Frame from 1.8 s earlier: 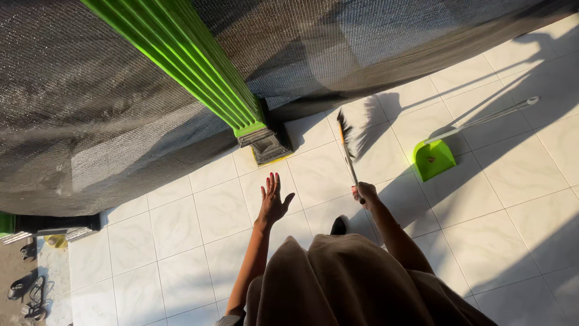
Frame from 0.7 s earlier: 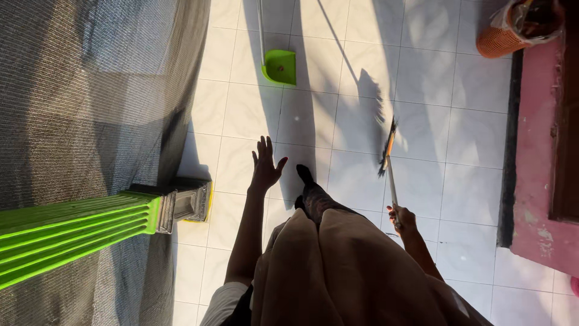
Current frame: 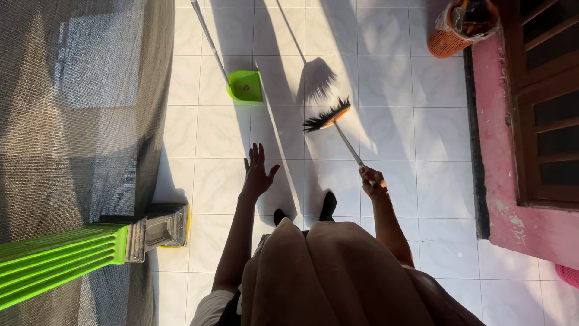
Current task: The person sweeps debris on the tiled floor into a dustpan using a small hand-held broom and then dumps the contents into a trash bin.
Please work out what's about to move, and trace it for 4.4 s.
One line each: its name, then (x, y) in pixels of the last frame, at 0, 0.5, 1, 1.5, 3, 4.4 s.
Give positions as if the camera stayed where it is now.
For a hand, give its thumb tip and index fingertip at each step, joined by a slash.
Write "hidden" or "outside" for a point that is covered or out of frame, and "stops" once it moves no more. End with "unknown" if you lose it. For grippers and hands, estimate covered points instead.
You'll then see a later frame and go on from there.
orange broom with black bristles: (335, 122) (424, 158) (379, 93) (420, 103) (382, 26) (349, 68)
left hand: (278, 164)/(259, 143) (320, 153)/(300, 131) (339, 135)/(322, 111) (347, 82)/(332, 58) (358, 70)/(332, 61) (342, 77)/(313, 75)
right hand: (364, 163)/(359, 163) (406, 172)/(409, 173) (402, 138)/(399, 139) (403, 122)/(406, 122) (431, 58)/(429, 59) (384, 75)/(383, 79)

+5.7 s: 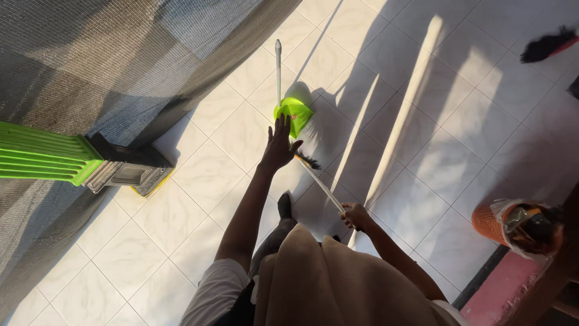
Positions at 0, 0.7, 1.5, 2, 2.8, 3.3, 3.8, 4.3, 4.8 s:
orange broom with black bristles: (309, 170) (264, 127) (262, 106) (295, 72) (300, 54) (342, 161) (329, 91) (283, 74) (325, 40)
green long-handled dustpan: (294, 114) (294, 114) (294, 114) (276, 23) outside (274, 24) (275, 10) outside outside
left hand: (303, 144)/(287, 117) (277, 92)/(264, 64) (289, 40)/(274, 20) outside outside outside outside outside outside
right hand: (340, 213)/(339, 204) (293, 167)/(296, 159) (293, 119)/(293, 123) (323, 107)/(322, 111) (292, 92)/(290, 96) (317, 164)/(314, 165) (317, 117)/(317, 118) (312, 113)/(309, 114) (318, 89)/(319, 93)

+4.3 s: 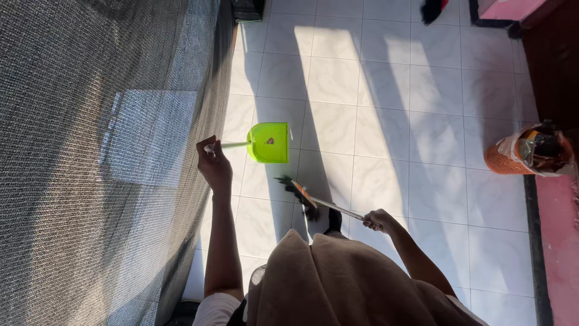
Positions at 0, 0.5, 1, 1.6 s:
orange broom with black bristles: (308, 197) (322, 146) (331, 130) (231, 141)
green long-handled dustpan: (268, 142) (273, 144) (269, 120) (247, 86)
left hand: (218, 143)/(215, 140) (219, 135)/(215, 134) (222, 113)/(218, 112) (176, 66)/(171, 65)
right hand: (360, 216)/(359, 219) (346, 189)/(348, 191) (345, 160)/(345, 163) (281, 149)/(278, 153)

